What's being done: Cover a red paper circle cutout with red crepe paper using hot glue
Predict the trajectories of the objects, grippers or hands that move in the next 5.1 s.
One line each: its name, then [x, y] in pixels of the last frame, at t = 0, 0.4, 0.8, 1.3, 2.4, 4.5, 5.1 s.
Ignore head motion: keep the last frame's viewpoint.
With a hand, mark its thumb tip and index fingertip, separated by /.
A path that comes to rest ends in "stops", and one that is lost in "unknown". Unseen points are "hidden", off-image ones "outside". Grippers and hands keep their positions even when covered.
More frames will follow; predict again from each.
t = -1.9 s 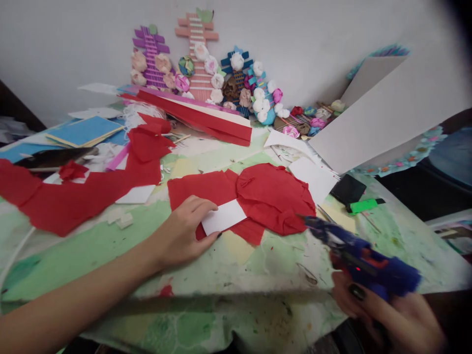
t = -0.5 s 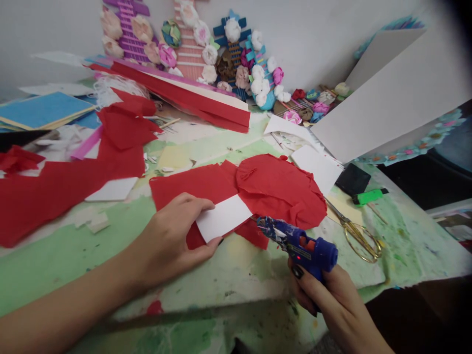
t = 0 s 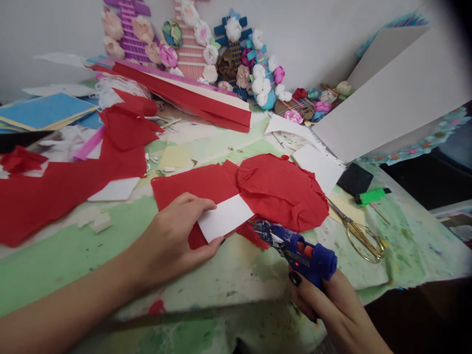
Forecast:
blue hot glue gun: [301, 253] [299, 252] [303, 262] [315, 263] [292, 254] [278, 265] [284, 248]
left hand: [217, 233]/[218, 209] [216, 233]/[219, 210] [251, 246]/[274, 239] [259, 254]/[313, 253] [277, 302]/[300, 251] unknown
right hand: [291, 269]/[302, 300] [292, 269]/[293, 291] [292, 275]/[288, 289] [300, 275]/[292, 291] [290, 269]/[291, 280] [280, 286]/[267, 269] [289, 271]/[286, 275]

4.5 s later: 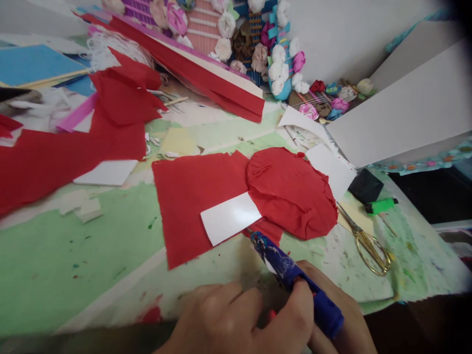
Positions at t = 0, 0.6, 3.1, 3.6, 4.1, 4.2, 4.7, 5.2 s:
blue hot glue gun: [294, 278] [304, 261] [273, 295] [245, 315] [360, 306] [404, 291] [411, 253] outside
right hand: [296, 304]/[280, 280] [308, 287]/[302, 291] [283, 331]/[271, 279] outside/[247, 304] [346, 330]/[344, 302] [382, 306]/[387, 284] [404, 260]/[407, 259] [367, 202]/[371, 176]

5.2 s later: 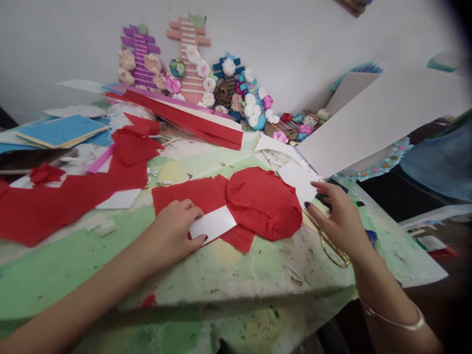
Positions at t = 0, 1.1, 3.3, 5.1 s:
red circle cutout with white handle: [263, 204] [284, 189] [277, 186] [267, 185]
red crepe paper sheet: [195, 198] [224, 191] [219, 148] [212, 149]
left hand: [204, 232]/[202, 223] [204, 224]/[187, 195] [232, 176]/[213, 123] unknown
right hand: [310, 203]/[312, 184] [298, 184]/[292, 183] [294, 179]/[294, 179] [301, 172]/[299, 173]

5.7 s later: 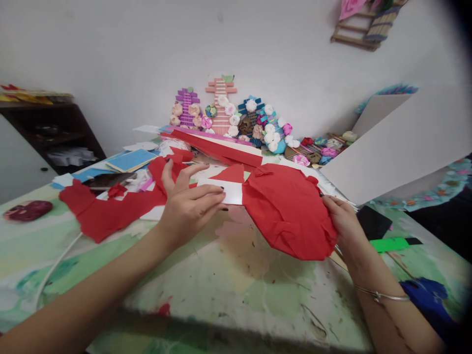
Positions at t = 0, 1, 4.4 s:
blue hot glue gun: [428, 303] [428, 303] [417, 276]
red circle cutout with white handle: [288, 210] [293, 211] [286, 227]
left hand: [224, 199]/[227, 200] [214, 201]/[228, 203] unknown
right hand: [318, 198]/[317, 199] [320, 199]/[319, 201] [386, 277]/[413, 294]

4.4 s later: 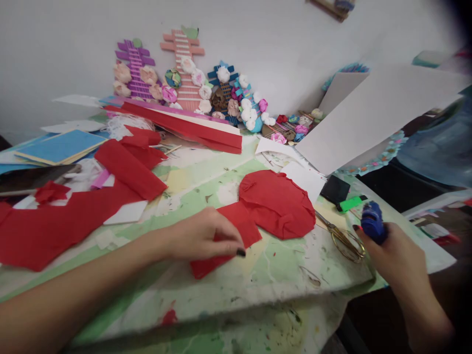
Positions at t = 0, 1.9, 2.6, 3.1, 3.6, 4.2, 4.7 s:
blue hot glue gun: [373, 222] [368, 232] stops
red circle cutout with white handle: [277, 204] [277, 204] [279, 199] [315, 207] [284, 215] stops
red crepe paper sheet: hidden [219, 241] [222, 245] [219, 195] [198, 232] [217, 247] [210, 234]
right hand: [355, 228]/[371, 236] [260, 241]/[251, 244] [264, 237]/[254, 242] [290, 236]/[272, 224] [323, 309]/[296, 282] [228, 212]/[221, 213] [240, 199]/[236, 202]

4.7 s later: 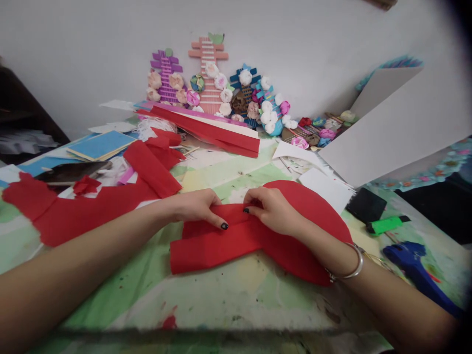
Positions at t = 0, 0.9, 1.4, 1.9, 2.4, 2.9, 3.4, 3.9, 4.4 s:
red crepe paper sheet: [218, 241] [217, 243] [216, 243] [216, 244] [215, 248] [215, 246] [216, 240] [218, 247] [230, 248]
left hand: [229, 226]/[218, 226] [215, 236]/[211, 233] [211, 236]/[207, 233] [213, 238]/[210, 235] [210, 238]/[201, 240] [205, 246]/[201, 240] [195, 239]/[195, 239] [221, 236]/[218, 228] [217, 252]/[222, 245]
right hand: [252, 208]/[247, 210] [248, 212]/[247, 217] [244, 212]/[243, 215] [244, 220]/[244, 223] [247, 222]/[245, 224] [245, 224]/[243, 228] [246, 221]/[246, 226] [247, 222]/[245, 227] [252, 237]/[248, 241]

